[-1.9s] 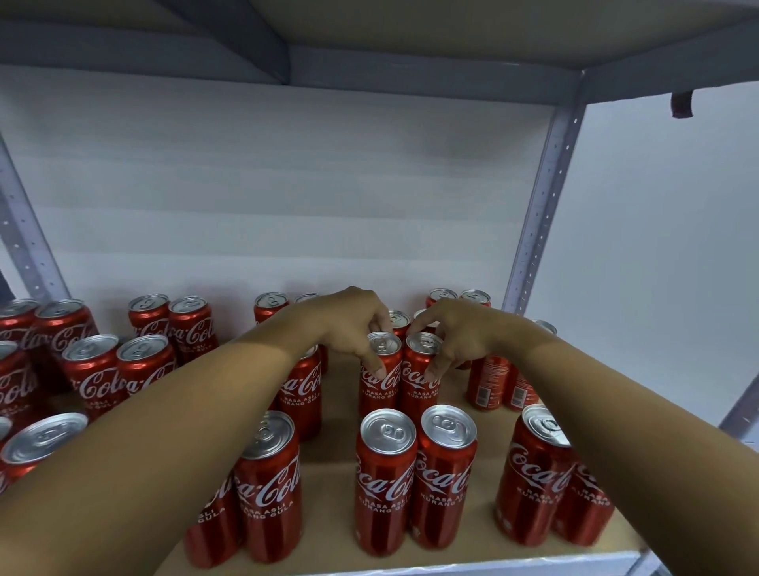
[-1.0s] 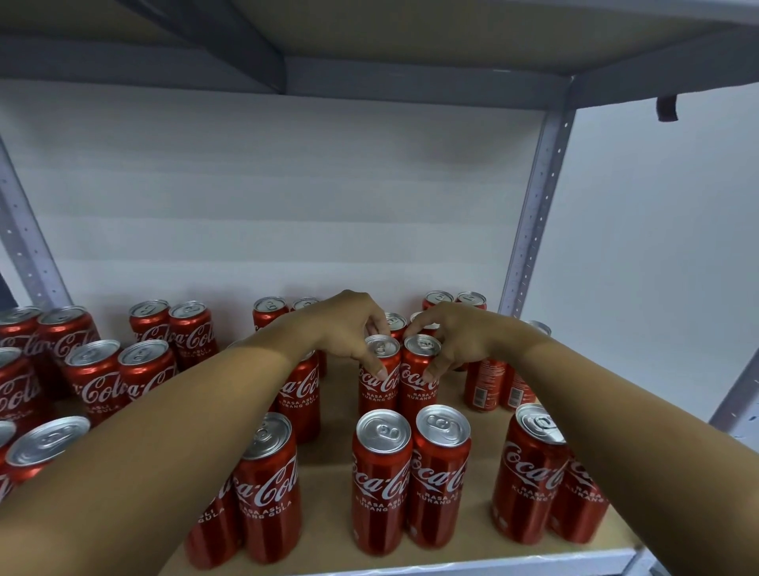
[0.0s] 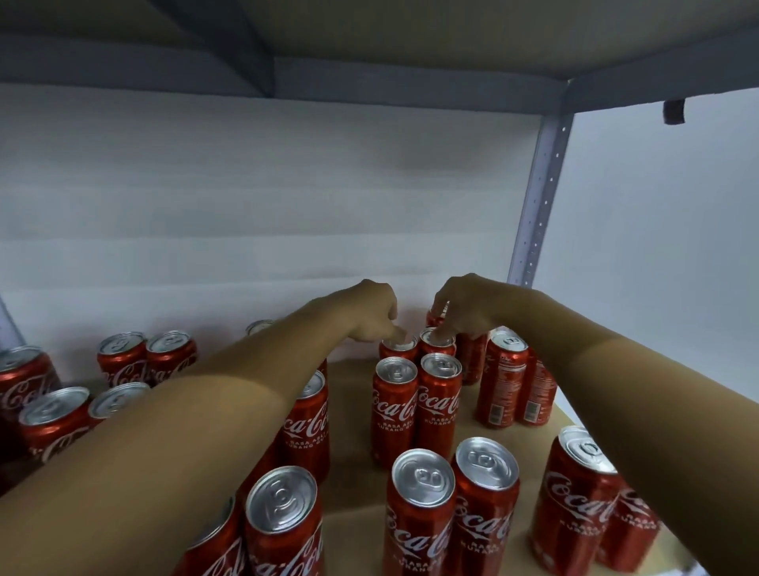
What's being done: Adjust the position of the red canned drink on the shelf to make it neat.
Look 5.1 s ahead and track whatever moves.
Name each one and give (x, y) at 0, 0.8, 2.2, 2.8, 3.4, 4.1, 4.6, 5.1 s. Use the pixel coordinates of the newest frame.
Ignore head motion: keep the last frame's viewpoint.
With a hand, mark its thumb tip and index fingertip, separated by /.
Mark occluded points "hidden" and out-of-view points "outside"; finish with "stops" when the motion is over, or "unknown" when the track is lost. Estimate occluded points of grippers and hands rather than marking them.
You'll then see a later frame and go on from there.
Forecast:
red Coca-Cola can: (396, 350) (390, 352) (387, 349) (386, 349) (381, 349) (377, 347) stops
red Coca-Cola can: (435, 344) (448, 336) (448, 334) (445, 333) (435, 329) (429, 324) stops
left hand: (410, 337)/(391, 318) (412, 346)/(396, 326) (407, 347)/(392, 327) (399, 346)/(396, 323) (390, 349)/(389, 326) (385, 344)/(386, 320) (383, 341)/(384, 317) (382, 335)/(384, 310)
right hand: (431, 339)/(435, 319) (418, 345)/(433, 331) (420, 344)/(430, 326) (425, 350)/(410, 321) (423, 349)/(406, 321) (418, 345)/(401, 318) (415, 340)/(396, 315) (414, 333)/(394, 308)

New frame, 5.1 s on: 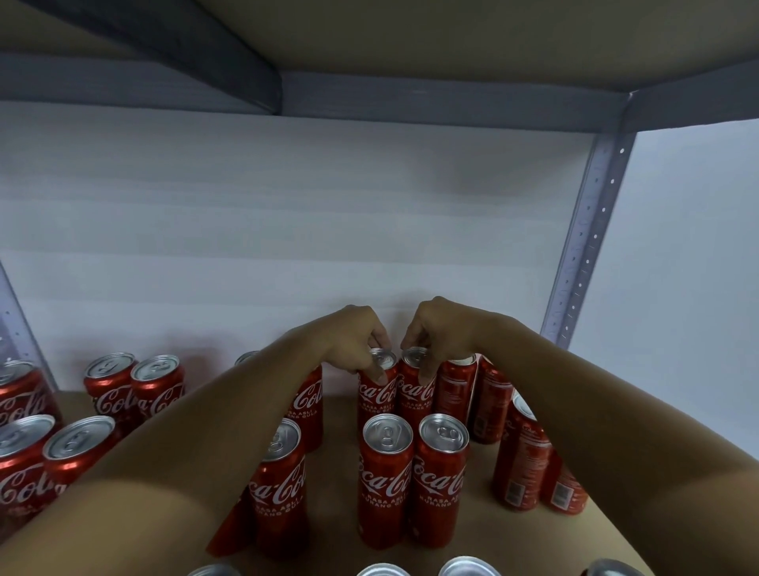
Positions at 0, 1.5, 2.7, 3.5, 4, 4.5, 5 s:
red Coca-Cola can: (523, 458) (530, 456) (525, 464) (520, 461) (520, 466) (533, 487) (537, 491)
red Coca-Cola can: (566, 483) (583, 460) (580, 468) (576, 465) (578, 469) (599, 487) (603, 489)
left hand: (384, 380)/(391, 349) (539, 442)/(542, 389) (565, 444)/(536, 396) (546, 443)/(542, 398) (547, 446)/(536, 405) (560, 468)/(556, 422) (569, 475)/(564, 427)
right hand: (421, 381)/(403, 348) (611, 420)/(567, 391) (580, 432)/(569, 396) (590, 435)/(561, 393) (581, 435)/(558, 401) (608, 463)/(575, 424) (615, 472)/(577, 421)

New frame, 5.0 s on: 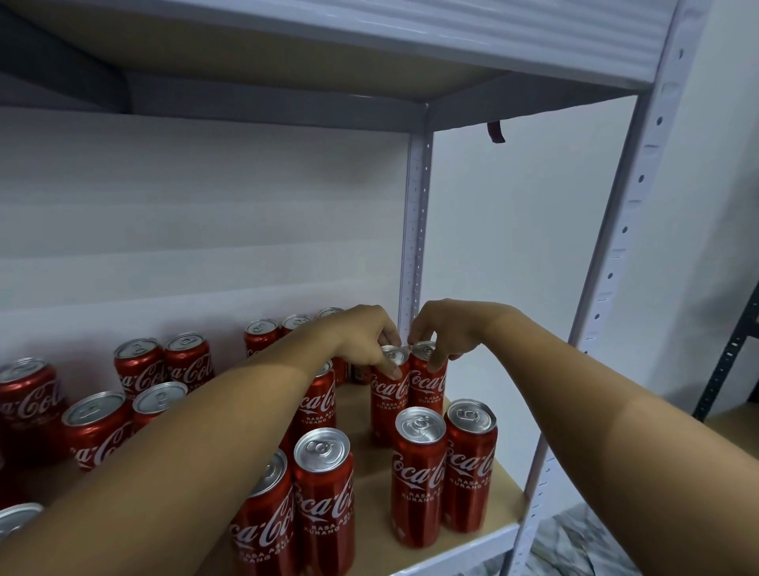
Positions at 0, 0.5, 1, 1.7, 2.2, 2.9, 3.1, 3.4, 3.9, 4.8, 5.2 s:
red Coca-Cola can: (330, 334) (330, 334) (330, 334) (339, 318) (343, 322) (347, 331) (347, 332) (347, 334) (353, 339) (370, 343) (363, 363)
red Coca-Cola can: hidden (364, 344) (364, 344) (368, 342) (370, 342) (374, 338) (375, 338) (374, 337) (382, 333) (401, 330) (396, 323)
left hand: (401, 375)/(402, 347) (368, 332)/(368, 314) (344, 328)/(328, 306) (350, 329)/(339, 310) (352, 330)/(338, 314) (349, 330)/(351, 303) (352, 332)/(348, 305) (350, 332)/(350, 301) (359, 331)/(357, 309) (381, 333)/(374, 302) (300, 324)/(292, 296)
right hand: (433, 367)/(413, 343) (403, 340)/(390, 316) (360, 316)/(361, 294) (366, 329)/(370, 311) (366, 326)/(368, 309) (374, 329)/(363, 305) (373, 331)/(368, 311) (378, 330)/(362, 307) (387, 332)/(370, 312) (405, 332)/(387, 306) (322, 325)/(322, 297)

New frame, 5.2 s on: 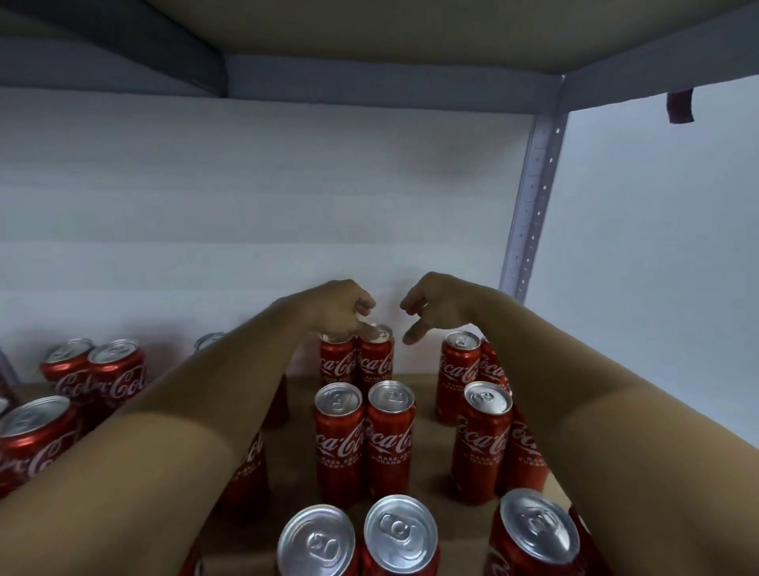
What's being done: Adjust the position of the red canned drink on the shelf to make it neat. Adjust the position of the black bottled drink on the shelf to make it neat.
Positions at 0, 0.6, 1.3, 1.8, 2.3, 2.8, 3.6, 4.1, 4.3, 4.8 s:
red Coca-Cola can: (337, 359) (334, 363) (330, 375) (330, 375) (330, 375) (330, 375) hidden hidden hidden hidden
left hand: (379, 337)/(372, 301) (351, 359)/(350, 339) (350, 351)/(359, 346) (349, 441)/(360, 399) (356, 423)/(369, 384) (441, 538)/(437, 486) outside outside outside outside
right hand: (404, 341)/(405, 307) (369, 362)/(372, 339) (385, 342)/(376, 318) (374, 443)/(365, 403) (374, 439)/(368, 381) (470, 519)/(453, 470) outside outside outside outside

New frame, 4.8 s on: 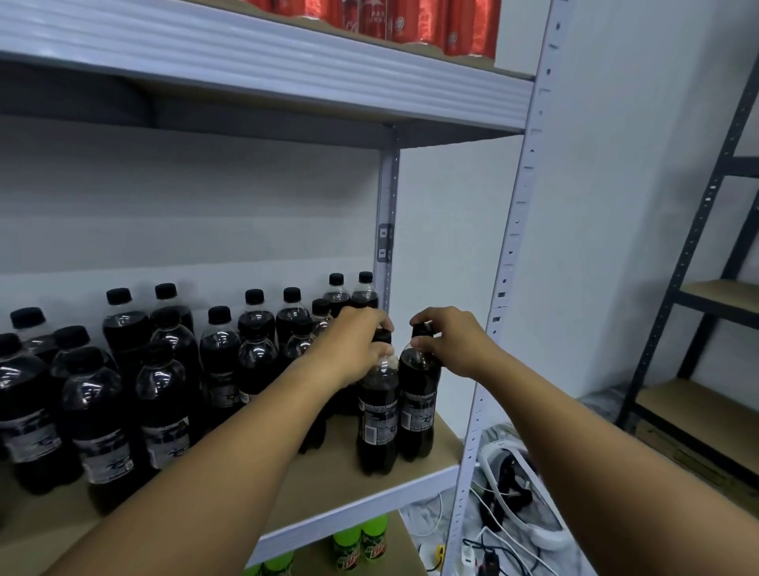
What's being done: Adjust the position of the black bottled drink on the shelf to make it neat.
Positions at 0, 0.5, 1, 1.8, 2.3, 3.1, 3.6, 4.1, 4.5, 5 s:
black Pepsi bottle: (417, 397) (416, 396) (418, 399) (419, 402) (417, 402) (426, 403) (430, 404) (421, 405) (420, 367) (420, 367)
black Pepsi bottle: (259, 366) (259, 366) (259, 366) (259, 366) (259, 366) (259, 366) (259, 366) (259, 366) (259, 366) (248, 400)
black Pepsi bottle: (308, 410) (308, 410) (308, 410) (308, 410) (308, 410) (308, 410) (308, 410) (308, 410) (308, 410) (290, 392)
left hand: (393, 348)/(390, 327) (396, 341)/(381, 334) (398, 352)/(384, 341) (400, 352)/(386, 335) (396, 361)/(384, 335) (403, 388)/(397, 351) (404, 388)/(404, 353) (395, 393)/(392, 351) (316, 324)/(317, 301) (273, 337)/(257, 322)
right hand: (414, 339)/(412, 320) (405, 335)/(417, 330) (402, 337)/(420, 332) (398, 342)/(418, 329) (401, 350)/(414, 329) (417, 351)/(417, 340) (423, 354)/(420, 344) (409, 354)/(414, 334) (336, 291)/(348, 270) (282, 332)/(303, 328)

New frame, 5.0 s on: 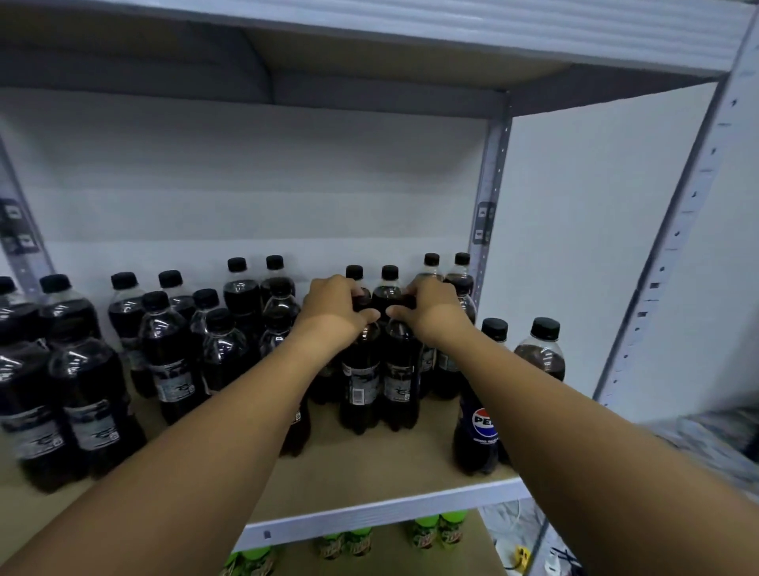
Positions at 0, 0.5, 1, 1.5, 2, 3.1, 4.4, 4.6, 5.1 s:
black Pepsi bottle: (361, 373) (359, 376) (355, 376) (352, 375) (351, 376) (352, 397) (336, 427) stops
black Pepsi bottle: (401, 371) (400, 373) (398, 373) (393, 372) (393, 373) (398, 394) (391, 422) stops
left hand: (378, 313)/(361, 297) (378, 313)/(356, 305) (372, 312)/(351, 311) (364, 309)/(350, 305) (363, 310)/(357, 299) (365, 335)/(363, 318) (351, 382)/(352, 336) (351, 381)/(350, 344) (378, 289)/(379, 272)
right hand: (387, 309)/(406, 306) (387, 306)/(409, 309) (385, 309)/(410, 312) (382, 308)/(401, 307) (381, 314)/(394, 304) (389, 332)/(387, 320) (375, 370)/(380, 338) (376, 369)/(379, 339) (402, 293)/(408, 270)

